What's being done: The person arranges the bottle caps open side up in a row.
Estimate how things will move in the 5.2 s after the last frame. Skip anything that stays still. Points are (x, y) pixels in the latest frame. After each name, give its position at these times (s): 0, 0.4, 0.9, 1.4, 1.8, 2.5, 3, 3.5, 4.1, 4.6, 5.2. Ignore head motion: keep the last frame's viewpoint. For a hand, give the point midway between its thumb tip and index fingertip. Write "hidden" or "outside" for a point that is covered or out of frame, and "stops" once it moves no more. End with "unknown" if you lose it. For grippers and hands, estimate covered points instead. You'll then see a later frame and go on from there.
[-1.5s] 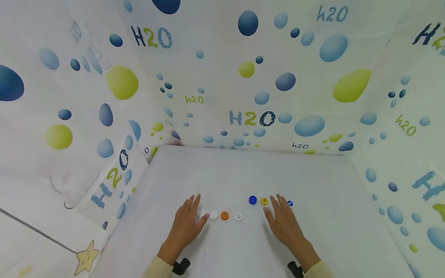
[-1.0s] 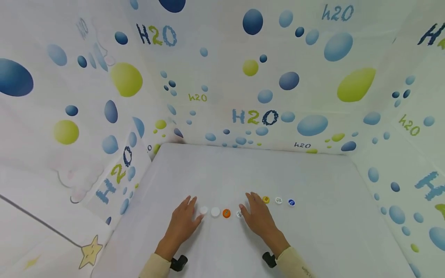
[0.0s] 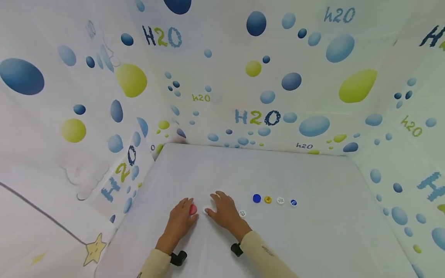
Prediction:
right hand: (203, 202) (196, 205) (192, 208) stops

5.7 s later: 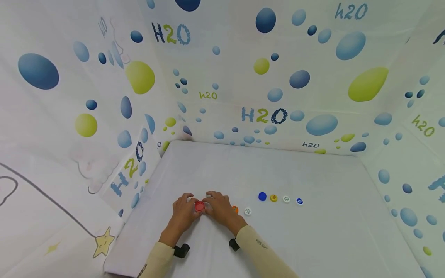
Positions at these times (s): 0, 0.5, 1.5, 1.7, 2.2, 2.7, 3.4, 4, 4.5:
left hand: (195, 208) (195, 206) (197, 206) (200, 205) (206, 206) (208, 207) (207, 206) stops
right hand: (197, 205) (198, 206) (200, 205) (202, 204) (208, 204) (209, 206) (209, 205) (208, 203) (206, 203)

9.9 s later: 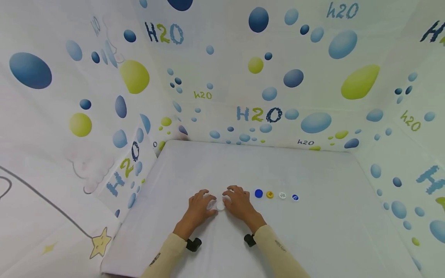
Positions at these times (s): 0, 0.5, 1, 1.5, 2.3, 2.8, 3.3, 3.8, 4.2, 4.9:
right hand: (217, 197) (217, 202) (215, 205) (217, 206) (218, 205) (218, 204) (218, 203) (217, 203) (217, 202) (217, 196)

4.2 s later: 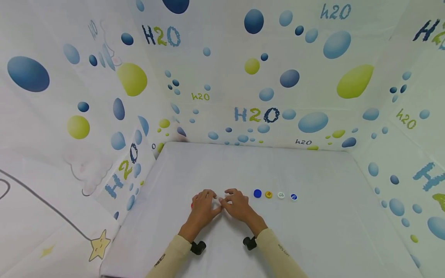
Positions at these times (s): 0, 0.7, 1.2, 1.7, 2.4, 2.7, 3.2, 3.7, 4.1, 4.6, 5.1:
left hand: (214, 202) (214, 203) (214, 205) (214, 206) (214, 207) (214, 207) (214, 207) (216, 206) (220, 205) (224, 208) (225, 209)
right hand: (215, 202) (215, 197) (216, 201) (216, 204) (217, 206) (216, 207) (216, 207) (217, 206) (220, 204) (226, 205) (227, 208)

